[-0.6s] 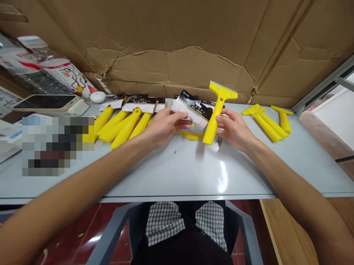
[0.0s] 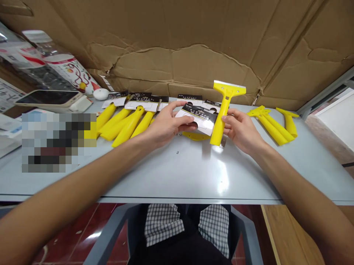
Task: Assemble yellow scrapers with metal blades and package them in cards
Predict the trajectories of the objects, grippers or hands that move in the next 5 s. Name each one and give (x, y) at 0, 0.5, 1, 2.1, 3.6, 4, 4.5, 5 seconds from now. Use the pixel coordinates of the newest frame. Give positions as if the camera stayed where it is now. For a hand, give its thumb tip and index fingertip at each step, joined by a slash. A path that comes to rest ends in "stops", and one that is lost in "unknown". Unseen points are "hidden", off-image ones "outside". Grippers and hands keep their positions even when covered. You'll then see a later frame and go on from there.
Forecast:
yellow scraper with fitted blade: (223, 113) (226, 111) (230, 110) (227, 109) (223, 120) (216, 127) (206, 110) (200, 111)
black and white packaging card: (196, 118) (198, 123) (205, 131) (206, 130) (208, 136) (209, 137) (201, 123) (201, 122)
left hand: (195, 119)/(188, 104) (203, 134)/(202, 129) (204, 142)/(206, 135) (213, 133)/(209, 128) (211, 140)/(210, 136) (213, 143)/(211, 136) (210, 127)/(203, 124) (207, 126)/(191, 105)
right hand: (219, 118)/(223, 115) (222, 114)/(227, 114) (228, 109)/(235, 110) (217, 116)/(221, 114) (225, 108)/(224, 114) (216, 116)/(216, 121) (214, 122)/(210, 119) (203, 142)/(206, 127)

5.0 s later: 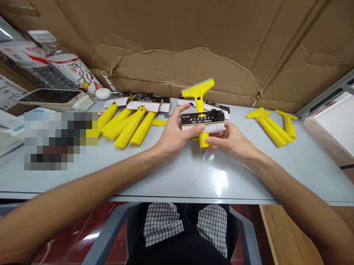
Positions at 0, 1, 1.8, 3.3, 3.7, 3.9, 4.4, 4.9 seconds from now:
yellow scraper with fitted blade: (201, 112) (198, 134) (203, 147) (203, 153) stops
black and white packaging card: (202, 122) hidden (194, 117) (202, 129) stops
right hand: (204, 142)/(207, 127) (197, 151)/(196, 143) (199, 146)/(205, 137) (220, 133)/(214, 124) (221, 157)/(215, 151) (221, 157)/(216, 152) (218, 154)/(212, 151) (218, 154)/(214, 146)

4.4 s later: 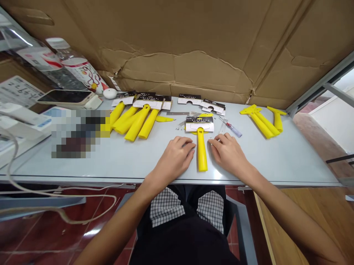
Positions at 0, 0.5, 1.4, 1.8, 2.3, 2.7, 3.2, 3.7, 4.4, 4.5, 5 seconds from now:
yellow scraper with fitted blade: (201, 144) (201, 144) (202, 143) (200, 138) (138, 117) (133, 116) stops
black and white packaging card: (199, 124) (199, 124) (202, 124) (203, 121) (144, 98) (139, 101) (136, 103) (138, 102) stops
left hand: (192, 151)/(197, 148) (195, 146)/(198, 138) (210, 139)/(203, 134) (200, 138)/(201, 132) (147, 115)/(148, 109) (139, 117)/(136, 109) (133, 115)/(134, 107) (138, 113)/(135, 106) (136, 111)/(140, 103) (137, 111)/(140, 104) (163, 98)/(164, 89)
right hand: (214, 145)/(208, 144) (214, 146)/(211, 139) (213, 150)/(213, 138) (213, 149)/(214, 137) (213, 150)/(213, 138) (213, 150)/(212, 139) (213, 150)/(212, 139) (213, 150)/(213, 139) (214, 150)/(213, 139) (214, 150)/(213, 139) (241, 118)/(241, 114)

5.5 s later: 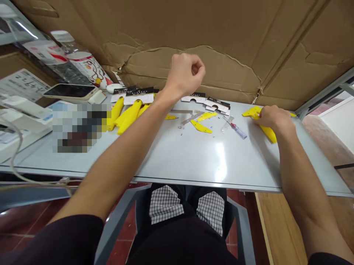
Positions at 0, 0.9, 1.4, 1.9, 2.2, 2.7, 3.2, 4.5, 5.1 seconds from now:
yellow scraper handle: (264, 125) (202, 140) (200, 142) (201, 149) (202, 152) (192, 146) (191, 149) (190, 151) (189, 151)
small clear-handled screwdriver: (236, 129) (236, 129) (236, 129) (237, 129) (237, 127) (244, 120) hidden (244, 120) (244, 120)
metal scraper blade: (227, 125) (227, 125) (227, 125) (227, 125) (227, 125) (227, 125) (227, 125) (219, 128) (215, 128)
left hand: (207, 71)/(206, 76) (196, 113)/(198, 115) (197, 121)/(199, 121) (200, 125)/(199, 122) (203, 130)/(199, 123) (195, 119)/(198, 115) (200, 130)/(202, 128) (203, 131)/(206, 128) (203, 132)/(206, 130)
right hand: (255, 121)/(262, 118) (200, 135)/(204, 139) (203, 139)/(199, 140) (236, 118)/(232, 120) (232, 122)/(232, 127) (240, 122)/(238, 121) (232, 126)/(226, 124) (213, 127)/(216, 130) (211, 130)/(215, 131)

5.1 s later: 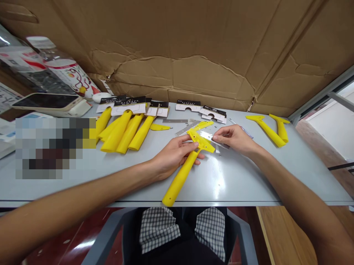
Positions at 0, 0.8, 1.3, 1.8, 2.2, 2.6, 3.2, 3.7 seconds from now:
yellow scraper handle: (185, 167) (186, 167) (187, 168) (187, 171) (188, 172) (187, 172) (193, 174) (199, 166)
metal scraper blade: (213, 140) (213, 129) (211, 137) (204, 141) (203, 141) (203, 142) (203, 140) (201, 135)
left hand: (201, 144)/(203, 141) (201, 143)/(204, 140) (202, 144)/(204, 141) (205, 147)/(206, 144) (206, 148)/(205, 144) (206, 146)/(205, 147) (193, 135)/(194, 142) (192, 132)/(193, 138)
right hand: (209, 141)/(213, 142) (216, 131)/(215, 130) (211, 139)/(211, 132) (206, 144)/(202, 139) (206, 144)/(202, 139) (206, 145)/(203, 139) (207, 140)/(204, 137) (211, 140)/(210, 134)

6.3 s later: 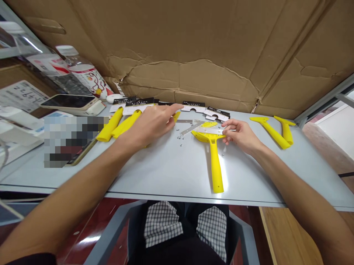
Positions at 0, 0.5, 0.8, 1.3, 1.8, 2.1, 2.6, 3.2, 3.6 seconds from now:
yellow blade cover plate: hidden (189, 119) (195, 119) (207, 134) (208, 134) (207, 134) stops

